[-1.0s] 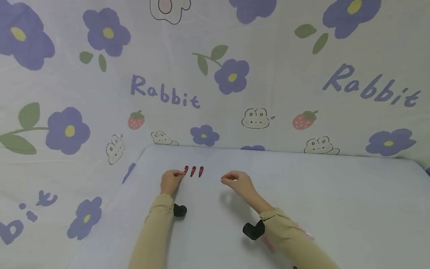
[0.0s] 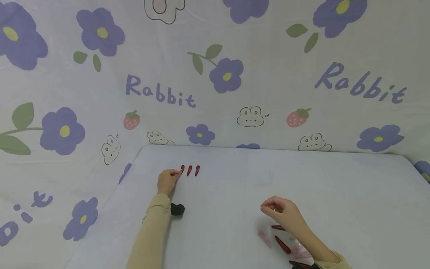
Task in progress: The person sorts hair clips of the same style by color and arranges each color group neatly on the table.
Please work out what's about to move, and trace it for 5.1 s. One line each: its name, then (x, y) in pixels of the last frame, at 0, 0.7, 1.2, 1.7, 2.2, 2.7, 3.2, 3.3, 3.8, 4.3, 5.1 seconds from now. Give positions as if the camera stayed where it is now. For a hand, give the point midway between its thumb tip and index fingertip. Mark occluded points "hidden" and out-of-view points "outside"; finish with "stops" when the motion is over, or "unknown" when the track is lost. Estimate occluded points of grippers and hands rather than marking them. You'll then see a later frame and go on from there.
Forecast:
dark red snap hair clip: (278, 227) (278, 227) (280, 227) (278, 228) (278, 230) (281, 225) (278, 225) (276, 223) (256, 197) (244, 187) (230, 184)
right hand: (261, 201) (280, 216) (282, 219) (279, 219) (279, 221) (279, 213) (277, 213) (275, 210) (257, 188) (245, 179) (233, 175)

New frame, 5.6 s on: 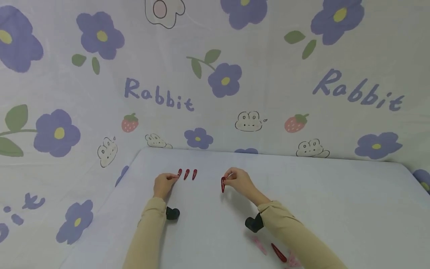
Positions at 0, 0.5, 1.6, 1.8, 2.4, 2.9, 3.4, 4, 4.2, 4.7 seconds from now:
dark red snap hair clip: (223, 185) (213, 180) (205, 172) stops
right hand: (227, 176) (219, 173) (211, 166) (210, 167) (210, 166) (210, 162) (217, 162) (236, 176) (245, 185) (264, 214)

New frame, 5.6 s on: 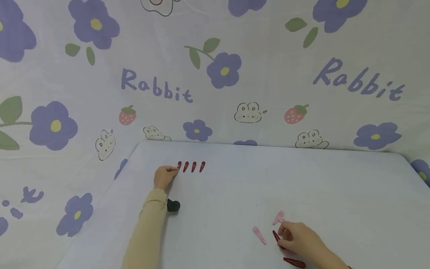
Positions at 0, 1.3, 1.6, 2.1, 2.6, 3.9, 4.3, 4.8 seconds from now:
dark red snap hair clip: (278, 239) (280, 219) (272, 212) (259, 193) (250, 190) (228, 177) (222, 175) (220, 175)
right hand: (277, 231) (277, 209) (268, 201) (256, 186) (250, 184) (232, 173) (226, 173) (224, 171)

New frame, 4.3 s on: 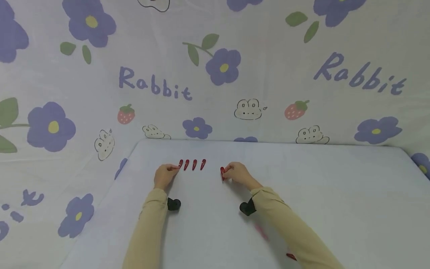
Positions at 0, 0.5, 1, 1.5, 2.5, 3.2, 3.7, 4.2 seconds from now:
dark red snap hair clip: (222, 173) (221, 172) (215, 170) (211, 165) stops
right hand: (227, 171) (224, 169) (219, 166) (217, 163) (215, 164) (214, 168) (230, 173) (282, 226)

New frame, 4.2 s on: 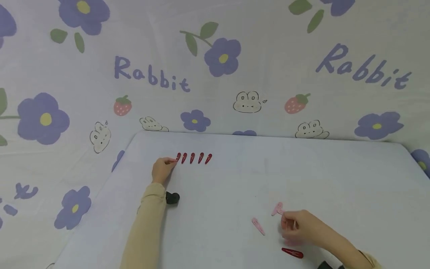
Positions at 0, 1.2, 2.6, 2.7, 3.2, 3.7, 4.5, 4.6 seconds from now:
dark red snap hair clip: (293, 253) (290, 245) (287, 229) (287, 230) (288, 234) (273, 222) (262, 204) (260, 200)
right hand: (279, 221) (293, 235) (283, 221) (284, 221) (286, 225) (274, 213) (264, 198) (262, 194)

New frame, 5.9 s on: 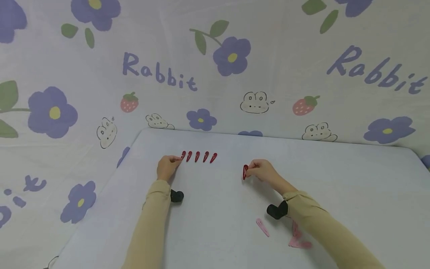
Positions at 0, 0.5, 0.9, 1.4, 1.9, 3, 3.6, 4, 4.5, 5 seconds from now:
dark red snap hair clip: (245, 172) (238, 167) (231, 164) (226, 161) stops
left hand: (188, 158) (188, 158) (189, 158) (189, 158) (188, 158) (189, 157) (188, 158) (186, 153) (228, 179) (261, 211)
right hand: (248, 169) (242, 164) (236, 161) (231, 159) (229, 157) (228, 156) (259, 154) (280, 172) (292, 193) (286, 202)

